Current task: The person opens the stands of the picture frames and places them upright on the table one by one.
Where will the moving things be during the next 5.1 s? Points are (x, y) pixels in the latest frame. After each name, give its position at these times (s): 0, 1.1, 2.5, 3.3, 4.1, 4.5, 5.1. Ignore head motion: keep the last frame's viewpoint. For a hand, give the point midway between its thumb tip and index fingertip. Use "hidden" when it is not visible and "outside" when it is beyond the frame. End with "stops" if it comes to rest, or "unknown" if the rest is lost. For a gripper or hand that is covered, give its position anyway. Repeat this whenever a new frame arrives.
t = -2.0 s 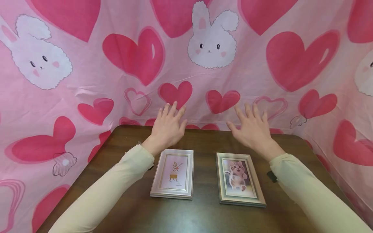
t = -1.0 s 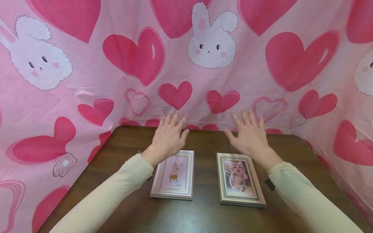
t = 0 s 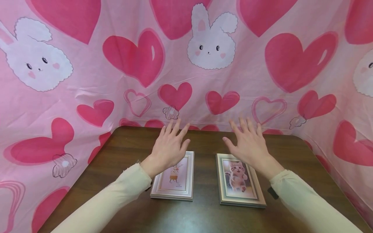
right hand: (228, 130) (226, 139) (230, 150) (236, 157) (241, 164) (246, 170) (250, 175)

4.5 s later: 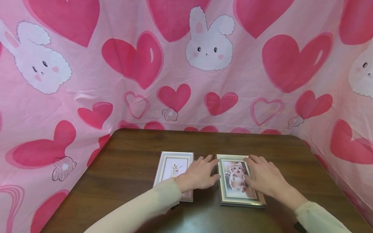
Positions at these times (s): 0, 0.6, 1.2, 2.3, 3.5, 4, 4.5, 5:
left hand: (220, 169) (222, 173) (225, 176) stops
right hand: (245, 170) (249, 175) (251, 179) (255, 181) stops

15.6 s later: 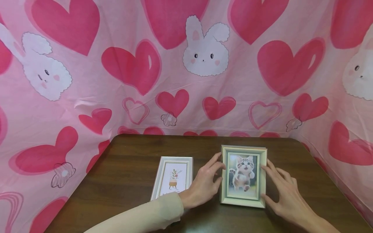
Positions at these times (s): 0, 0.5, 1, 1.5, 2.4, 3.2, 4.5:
left hand: (225, 175) (226, 168) (225, 166) (225, 168) (226, 171) (226, 173) (230, 182)
right hand: (263, 184) (263, 184) (265, 182) (267, 176) (268, 177) (268, 177) (265, 178)

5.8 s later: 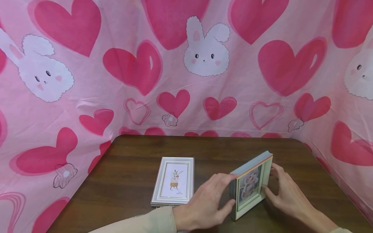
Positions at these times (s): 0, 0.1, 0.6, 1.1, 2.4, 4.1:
left hand: (237, 190) (237, 191) (235, 178) (246, 184) (247, 184) (237, 166)

